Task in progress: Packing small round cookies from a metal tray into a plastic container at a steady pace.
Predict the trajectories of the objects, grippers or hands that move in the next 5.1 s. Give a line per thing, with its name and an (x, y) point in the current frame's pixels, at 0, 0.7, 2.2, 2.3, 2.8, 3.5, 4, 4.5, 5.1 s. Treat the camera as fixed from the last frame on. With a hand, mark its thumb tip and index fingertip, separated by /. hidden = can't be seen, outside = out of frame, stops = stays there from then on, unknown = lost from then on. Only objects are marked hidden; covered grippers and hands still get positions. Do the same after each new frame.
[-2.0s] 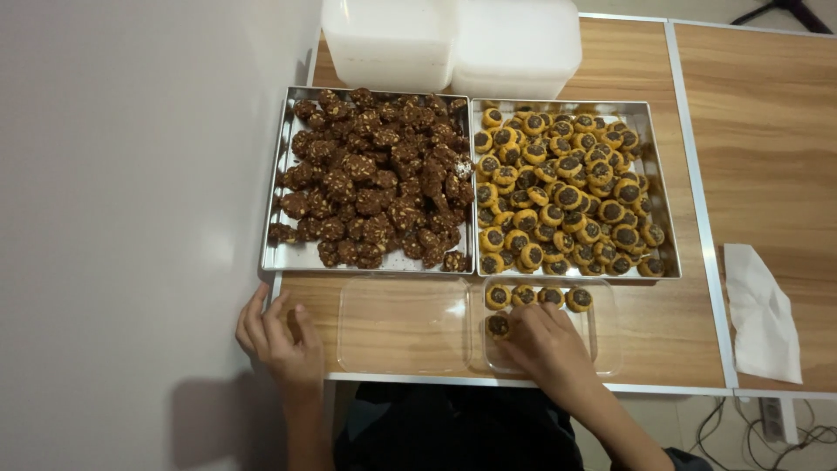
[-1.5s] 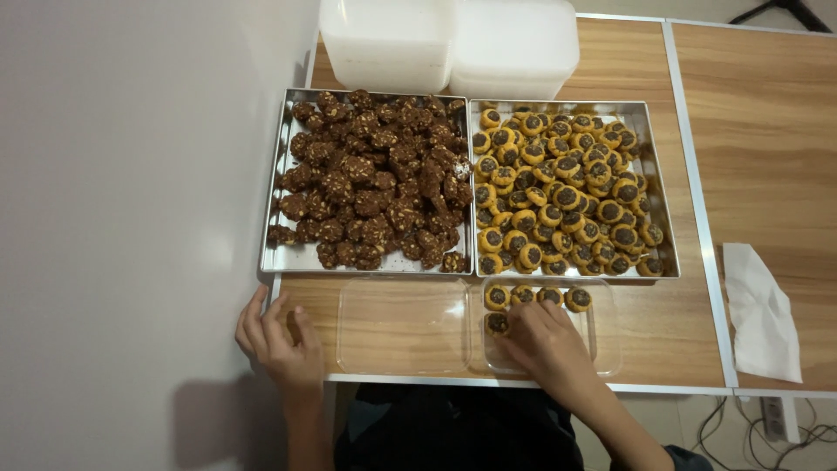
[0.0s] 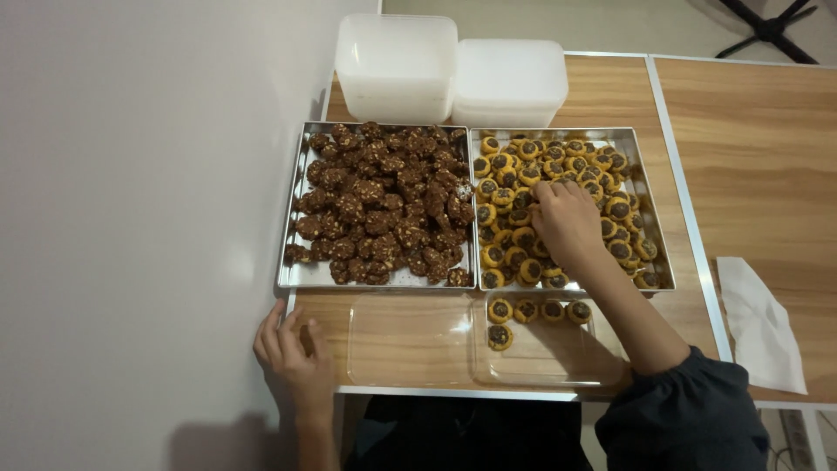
round yellow cookie with chocolate center: hidden hidden hidden hidden hidden (580, 220) (566, 216) (587, 291) (553, 340)
left hand: (309, 320)/(301, 311) (487, 369)/(484, 343) (514, 374)/(502, 339) (515, 374)/(502, 338) (499, 375)/(494, 335) (312, 322)/(301, 306) stops
right hand: (538, 208)/(540, 200) (539, 345)/(533, 338) (531, 351)/(533, 338) (530, 351)/(532, 337) (556, 343)/(552, 325) (567, 234)/(573, 203) (561, 229)/(561, 193) (579, 313)/(594, 280) (549, 356)/(564, 327)

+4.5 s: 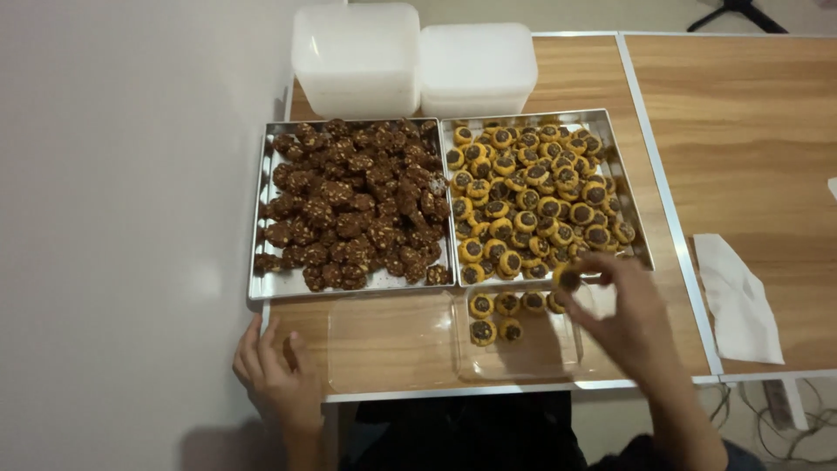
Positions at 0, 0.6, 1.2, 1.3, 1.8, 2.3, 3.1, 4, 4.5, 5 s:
round yellow cookie with chocolate center: (568, 279) (538, 329) stops
round yellow cookie with chocolate center: hidden hidden hidden hidden hidden hidden hidden (569, 174) (591, 191) (575, 325)
right hand: (562, 301)/(574, 266) (535, 345)/(548, 314) (537, 339)/(554, 312) (529, 349)/(541, 317) (517, 341)/(523, 324) (539, 342)/(550, 314) (587, 299)/(599, 266) (557, 186)/(568, 156) (574, 201)/(589, 163) (570, 342)/(578, 299)

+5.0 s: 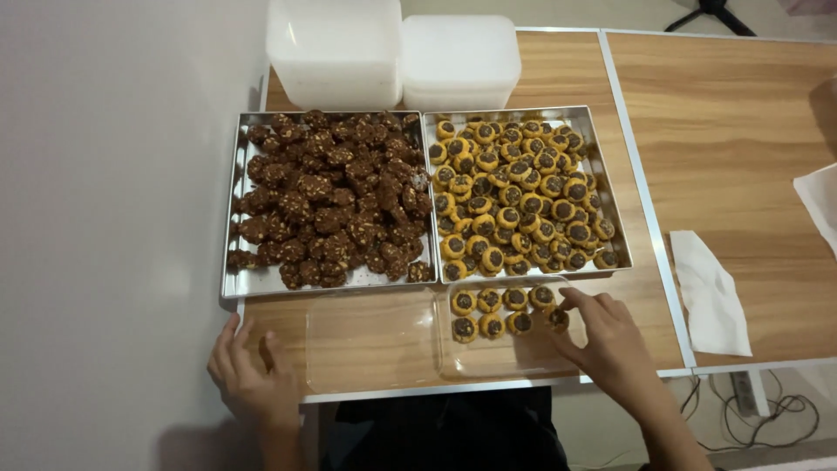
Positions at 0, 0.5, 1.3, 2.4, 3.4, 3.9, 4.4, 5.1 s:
round yellow cookie with chocolate center: hidden hidden hidden (467, 129) (520, 289) (496, 353) (485, 364) (479, 363)
left hand: (264, 333)/(252, 321) (265, 333)/(252, 323) (268, 330)/(248, 315) (451, 137)/(463, 138) (511, 293)/(513, 275) (488, 355)/(487, 342) (457, 364)/(475, 359) (456, 361)/(474, 353)
right hand: (553, 336)/(561, 293) (543, 337)/(553, 293) (560, 317)/(572, 284) (610, 283)/(618, 270) (538, 342)/(566, 299) (500, 375)/(498, 341) (496, 370)/(489, 368) (489, 371)/(481, 365)

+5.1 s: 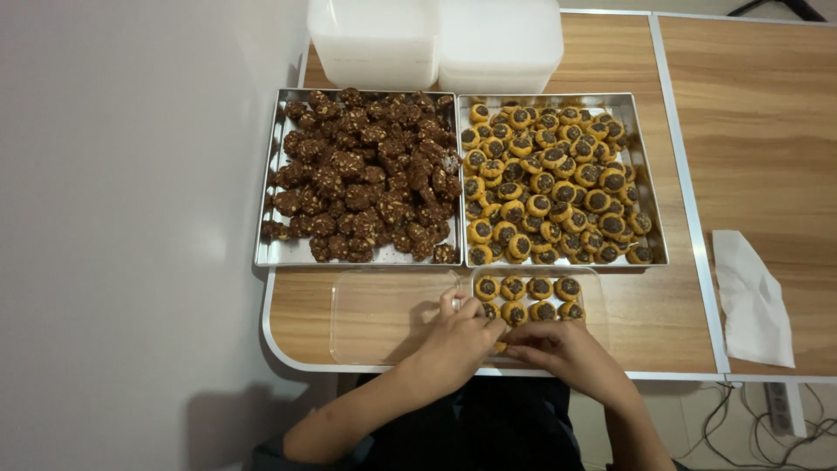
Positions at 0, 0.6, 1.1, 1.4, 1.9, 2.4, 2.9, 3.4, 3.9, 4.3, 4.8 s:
left hand: (476, 341)/(495, 335) (478, 343)/(499, 328) (494, 341)/(499, 336) (471, 340)/(490, 325) (473, 329)/(477, 328) (472, 335)/(477, 340) (483, 328)/(483, 320) (476, 335)/(479, 326) (477, 335)/(479, 332) (476, 325)/(482, 323) (482, 325)/(490, 315)
right hand: (509, 352)/(501, 346) (512, 351)/(502, 343) (515, 354)/(505, 342) (523, 353)/(511, 339) (520, 349)/(508, 337) (502, 350)/(496, 345) (489, 353)/(494, 344) (508, 344)/(499, 335) (502, 350)/(497, 336) (504, 347)/(490, 338) (510, 346)/(494, 330)

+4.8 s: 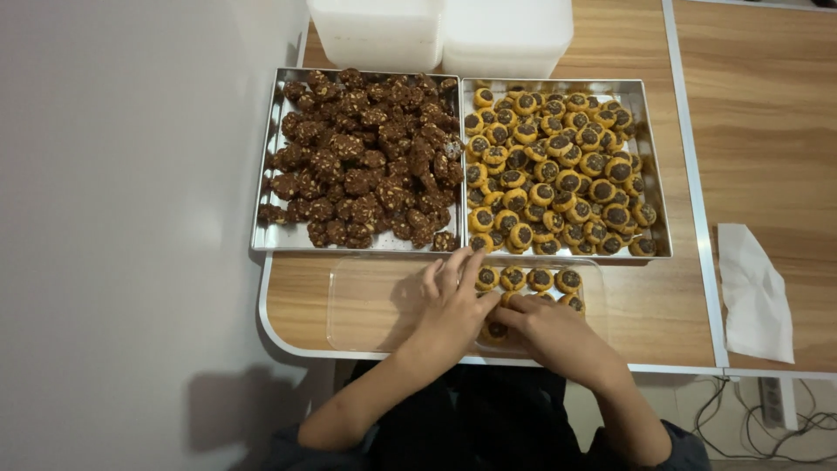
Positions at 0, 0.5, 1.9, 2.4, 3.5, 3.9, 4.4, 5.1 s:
round yellow cookie with chocolate center: (496, 330) (496, 330) (504, 330) (494, 330) (510, 331) (507, 324) (567, 331) (563, 336)
left hand: (479, 316)/(487, 305) (487, 307)/(494, 303) (456, 310)/(491, 297) (460, 312)/(481, 294) (469, 314)/(496, 303) (505, 301)/(505, 302) (498, 308)/(518, 311) (527, 326)/(551, 325)
right hand: (507, 337)/(491, 321) (514, 338)/(500, 322) (518, 334)/(521, 321) (508, 337)/(509, 326) (520, 342)/(507, 311) (525, 328)/(511, 315) (573, 345)/(567, 318) (607, 327)/(574, 305)

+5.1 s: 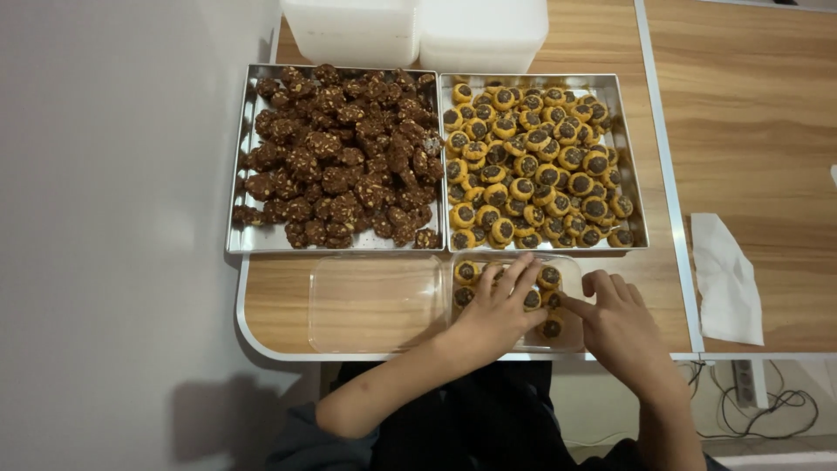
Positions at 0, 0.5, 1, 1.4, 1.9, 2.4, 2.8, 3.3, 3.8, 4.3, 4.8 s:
round yellow cookie with chocolate center: (553, 300) (553, 300) (555, 301) (556, 298) (601, 271) (606, 289) (554, 300) stops
round yellow cookie with chocolate center: (551, 328) (551, 328) (551, 328) (551, 328) (544, 322) (538, 316) hidden hidden hidden hidden hidden
round yellow cookie with chocolate center: hidden hidden hidden hidden hidden hidden hidden hidden (574, 205) (572, 235) (578, 206)
left hand: (515, 320)/(538, 317) (508, 316)/(528, 316) (524, 304)/(526, 304) (518, 303)/(519, 302) (544, 324)/(547, 325) (526, 330)/(530, 307) (465, 222)/(474, 212) (494, 210)/(472, 174) (484, 184)/(468, 153) (480, 204)/(474, 170) (495, 258)/(497, 236)
right hand: (592, 317)/(560, 297) (568, 306)/(568, 289) (545, 308)/(565, 298) (548, 310)/(566, 296) (596, 282)/(609, 272) (599, 306)/(610, 292) (543, 303)/(567, 304) (576, 255)/(593, 243) (549, 213)/(569, 193) (562, 257)/(580, 232) (565, 215)/(587, 198)

